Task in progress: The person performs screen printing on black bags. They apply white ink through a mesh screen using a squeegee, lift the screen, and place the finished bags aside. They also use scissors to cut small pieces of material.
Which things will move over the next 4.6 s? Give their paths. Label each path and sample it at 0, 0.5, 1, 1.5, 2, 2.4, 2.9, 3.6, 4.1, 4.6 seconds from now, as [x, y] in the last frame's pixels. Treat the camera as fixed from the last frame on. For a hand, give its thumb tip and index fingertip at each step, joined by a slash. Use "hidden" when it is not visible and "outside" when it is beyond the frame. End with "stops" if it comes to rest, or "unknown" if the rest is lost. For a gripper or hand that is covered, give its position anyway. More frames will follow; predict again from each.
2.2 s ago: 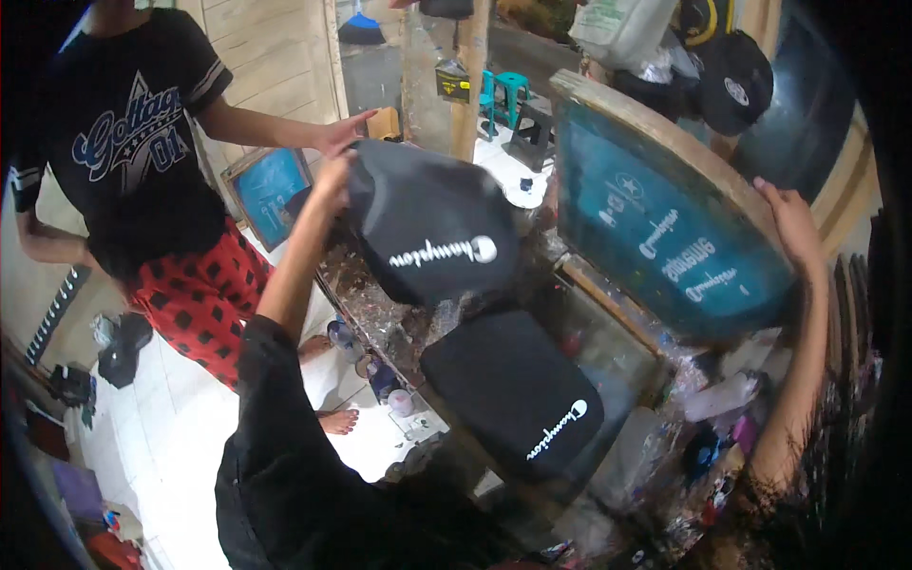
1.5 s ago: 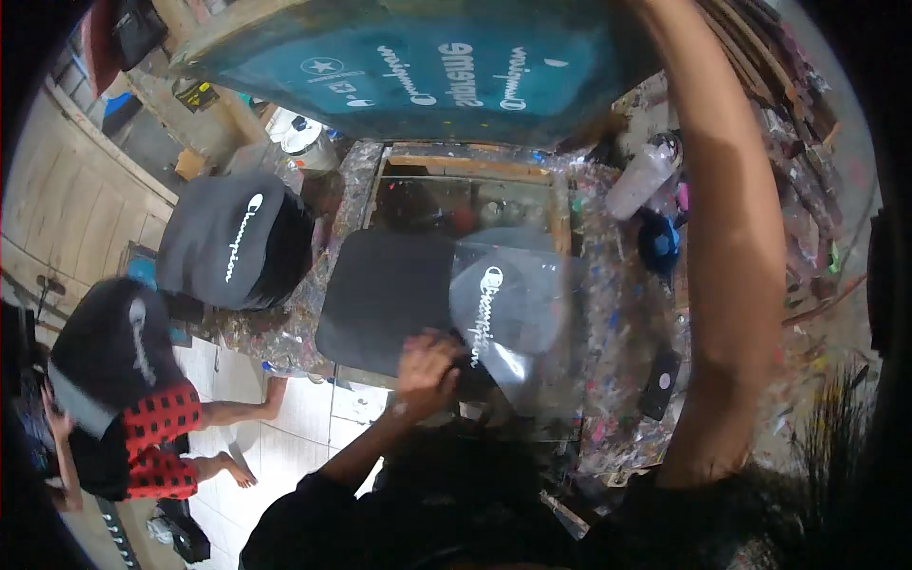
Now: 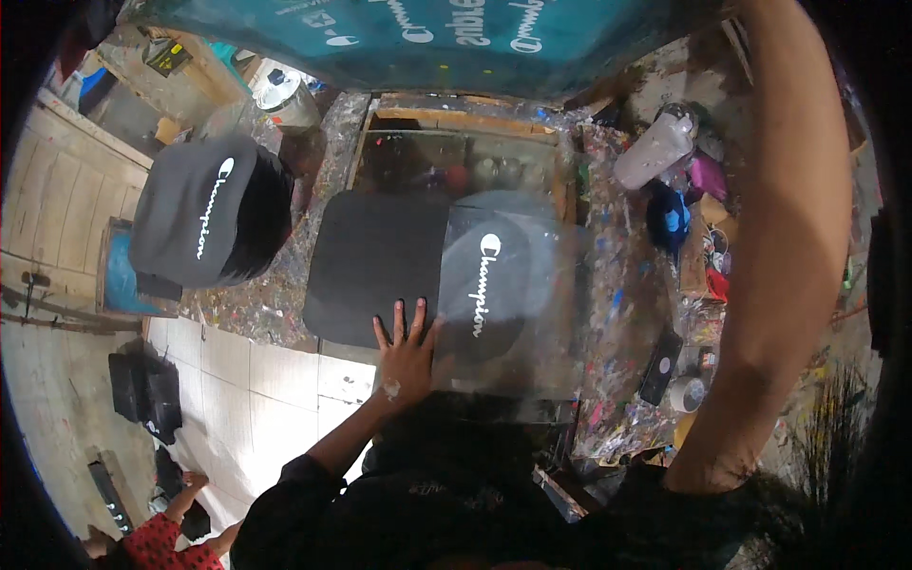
wooden printing screen with teal mesh: hidden hidden hidden [416, 221] [422, 244] [423, 241] [427, 248] [423, 252] [369, 119] [440, 24]
black Champion bag panel: [416, 274] [413, 275] [411, 270] [431, 348] [431, 348] [431, 348] [431, 348] [431, 348] [431, 348] [420, 271]
clear plastic sheet with logo: [510, 299] [510, 299] [510, 299] [510, 299] [510, 299] [510, 299] [510, 299] [510, 299] [590, 311] [584, 304]
small wooden squeegee: hidden hidden hidden [486, 188] [481, 265] [487, 268] [487, 252] [477, 358] [492, 19] hidden
left hand: [446, 354]/[437, 317] [448, 352]/[436, 312] [449, 351]/[437, 315] [345, 280]/[317, 240] [403, 384]/[397, 363] [406, 384]/[404, 364] [399, 388]/[399, 373] [400, 384]/[388, 361] [557, 404]/[556, 372] [359, 314]/[331, 294]

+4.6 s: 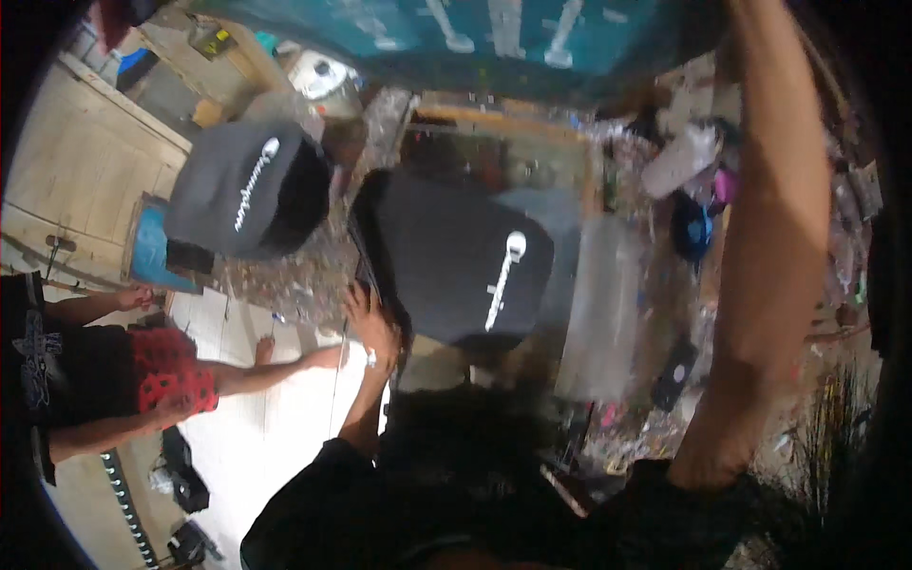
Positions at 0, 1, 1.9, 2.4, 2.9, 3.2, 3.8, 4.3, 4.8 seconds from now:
wooden printing screen with teal mesh: [477, 28] outside outside outside outside outside [457, 234] stops
black Champion bag panel: [449, 259] [210, 208] [210, 208] hidden hidden hidden hidden hidden hidden
black Champion bag panel: [235, 185] hidden [214, 188] [224, 187] [232, 187] stops
clear plastic sheet with logo: [598, 306] [598, 306] [598, 306] [598, 306] [598, 306] [598, 306] [598, 306] [647, 303] [688, 312]
left hand: [386, 299]/[361, 278] [390, 315]/[379, 292] [275, 191]/[273, 188] [260, 187]/[258, 188] [264, 195]/[263, 203] [262, 189]/[256, 192] [385, 348]/[380, 327] [398, 347]/[395, 340] [391, 338]/[397, 342]

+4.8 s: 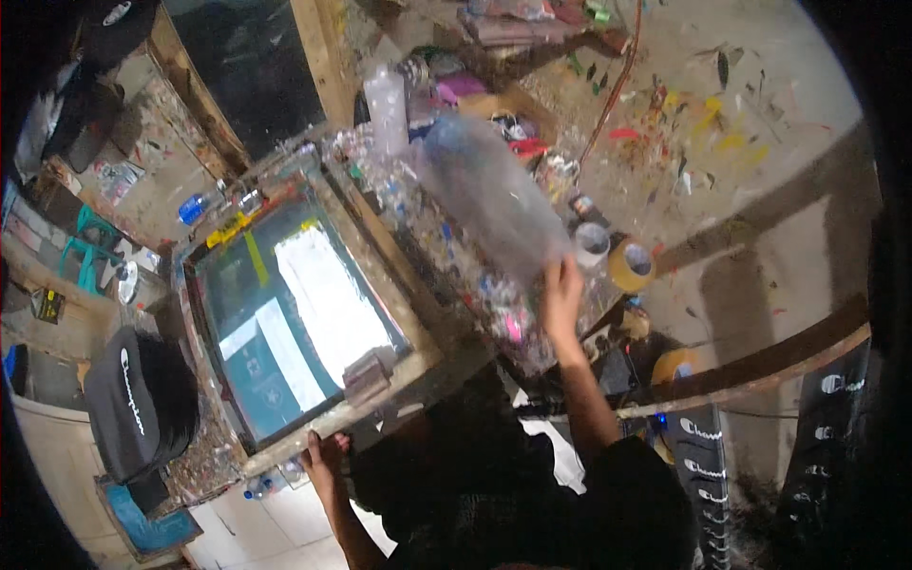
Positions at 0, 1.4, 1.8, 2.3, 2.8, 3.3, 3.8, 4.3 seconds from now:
clear plastic sheet with logo: [492, 197] [386, 269] [377, 266] [387, 270] [384, 285] [381, 286] [443, 259] [439, 256]
left hand: [305, 435]/[319, 435] [370, 318]/[347, 286] [370, 318]/[352, 286] [362, 329]/[341, 301] [372, 339]/[340, 313] [369, 331]/[340, 315] [473, 294]/[424, 273] [466, 338]/[455, 312]
right hand: [546, 258]/[543, 247] [484, 333]/[493, 297] [481, 343]/[493, 303] [476, 338]/[498, 299] [495, 355]/[494, 326] [484, 371]/[495, 332] [524, 392]/[521, 371] [542, 361]/[539, 355]

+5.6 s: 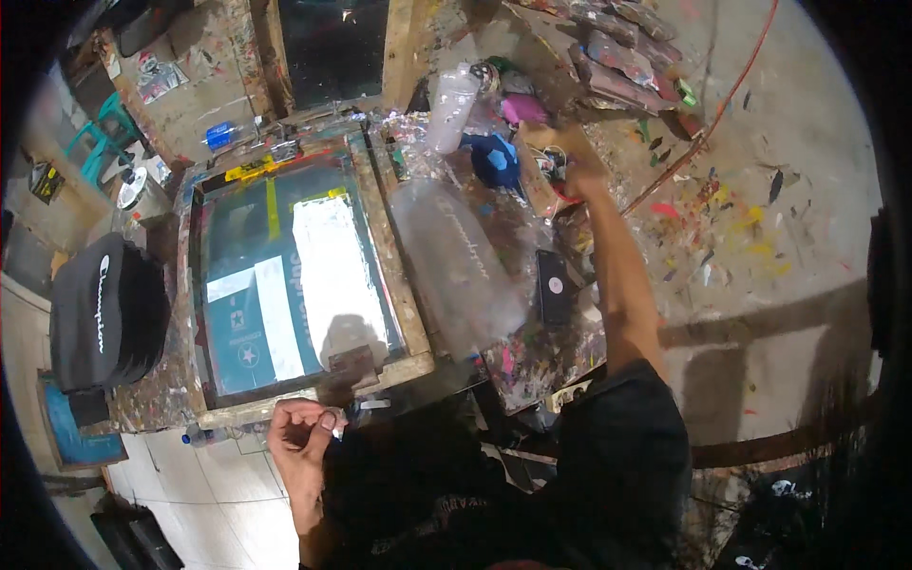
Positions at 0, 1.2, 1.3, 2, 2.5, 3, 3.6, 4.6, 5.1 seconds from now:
red-handled scissors: hidden [398, 348] [400, 347] [405, 454] [456, 473] [495, 434] [485, 432] [435, 463] [436, 465]
small piece of clear tape: [336, 426] [347, 428] [348, 427] [350, 427] [403, 441] [441, 464] [427, 450] [406, 436] [405, 435]
left hand: [331, 419]/[316, 411] [340, 442]/[337, 428] [341, 441]/[340, 429] [348, 442]/[346, 438] [393, 448]/[397, 440] [434, 471]/[430, 463] [425, 456]/[420, 442] [397, 443]/[397, 439] [399, 442]/[400, 442]
right hand: [561, 182]/[565, 168] [351, 414]/[354, 387] [353, 413]/[355, 383] [416, 507]/[393, 468] [446, 512]/[442, 484] [447, 469]/[462, 452] [434, 452]/[452, 437] [429, 513]/[427, 451] [428, 508]/[429, 464]

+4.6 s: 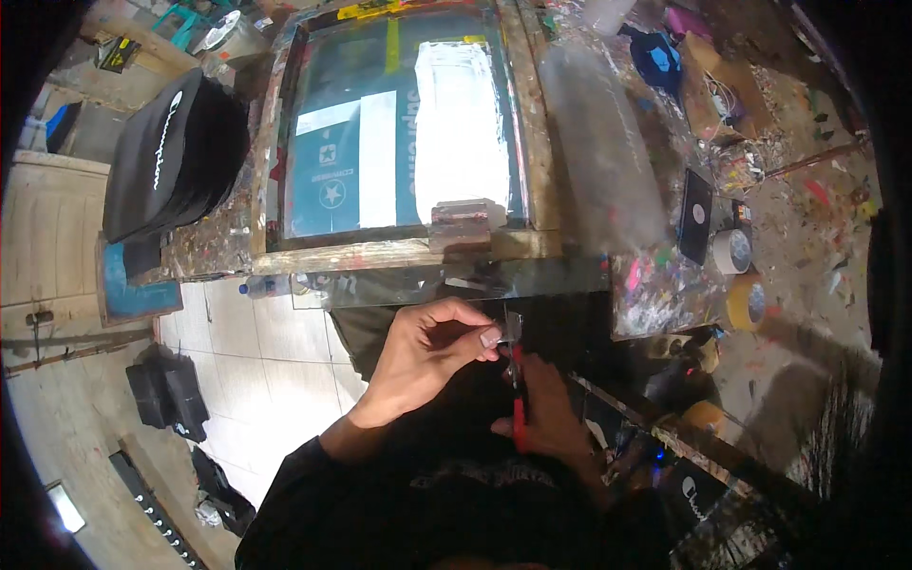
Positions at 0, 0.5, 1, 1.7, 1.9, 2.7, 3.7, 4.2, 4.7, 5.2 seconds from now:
red-handled scissors: [516, 373] [516, 376] [587, 367] [530, 381] [527, 381] [646, 365] [586, 361] [551, 382] [551, 374] [630, 358]
small piece of clear tape: [506, 331] [505, 329] [508, 337] [520, 332] [516, 332] [529, 334] [593, 320] [562, 327] [565, 326] [534, 328]
left hand: [493, 336]/[494, 331] [495, 335]/[496, 335] [502, 330]/[507, 332] [512, 333]/[512, 335] [507, 330]/[507, 333] [525, 335]/[528, 335] [585, 317]/[587, 311] [552, 328]/[551, 328] [556, 324]/[551, 327] [537, 325]/[537, 319]
right hand: [485, 430]/[512, 355] [487, 425]/[508, 372] [538, 402]/[556, 367] [500, 432]/[521, 375] [502, 428]/[517, 375] [625, 356]/[630, 358] [533, 427]/[556, 345] [500, 430]/[534, 363] [503, 415]/[535, 356] [629, 360]/[637, 356]

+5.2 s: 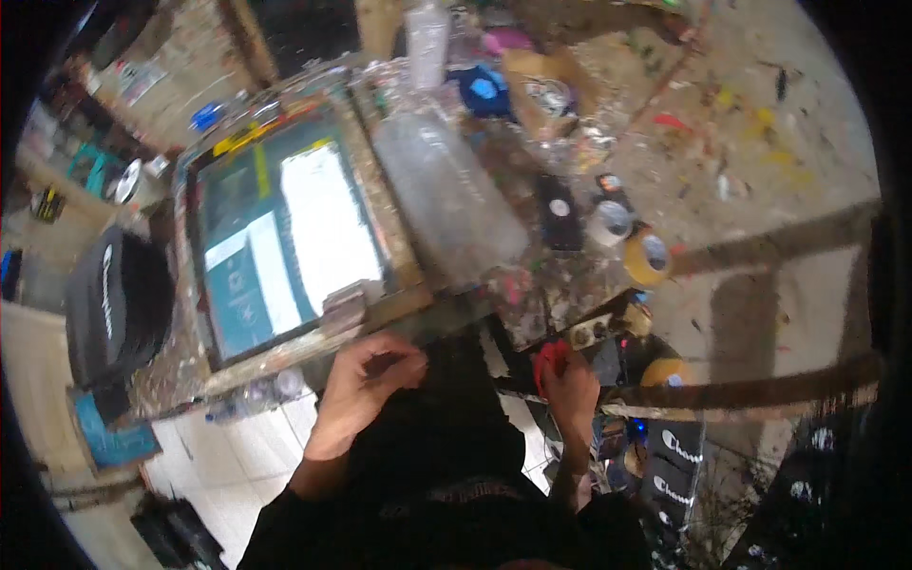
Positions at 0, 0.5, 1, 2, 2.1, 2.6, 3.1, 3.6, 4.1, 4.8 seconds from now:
wooden printing screen with teal mesh: [285, 239] [285, 239] [285, 239] [285, 237] [286, 232] [247, 167] [206, 33] [214, 24] stops
red-handled scissors: [546, 359] [585, 311] [562, 324] [562, 324] [562, 324] hidden hidden hidden hidden hidden
small piece of clear tape: [422, 365] [422, 357] [399, 341] [469, 300] [474, 298] [372, 137] outside outside outside outside
left hand: [423, 361]/[422, 358] [418, 359]/[420, 355] [392, 366]/[393, 355] [349, 349]/[345, 303] [353, 347]/[352, 305] [246, 246]/[249, 159] unknown
right hand: [549, 361]/[557, 355] [583, 297]/[584, 305] [418, 326]/[413, 325] [464, 287]/[467, 280] [469, 287]/[472, 283] [542, 249]/[552, 230] outside outside outside outside

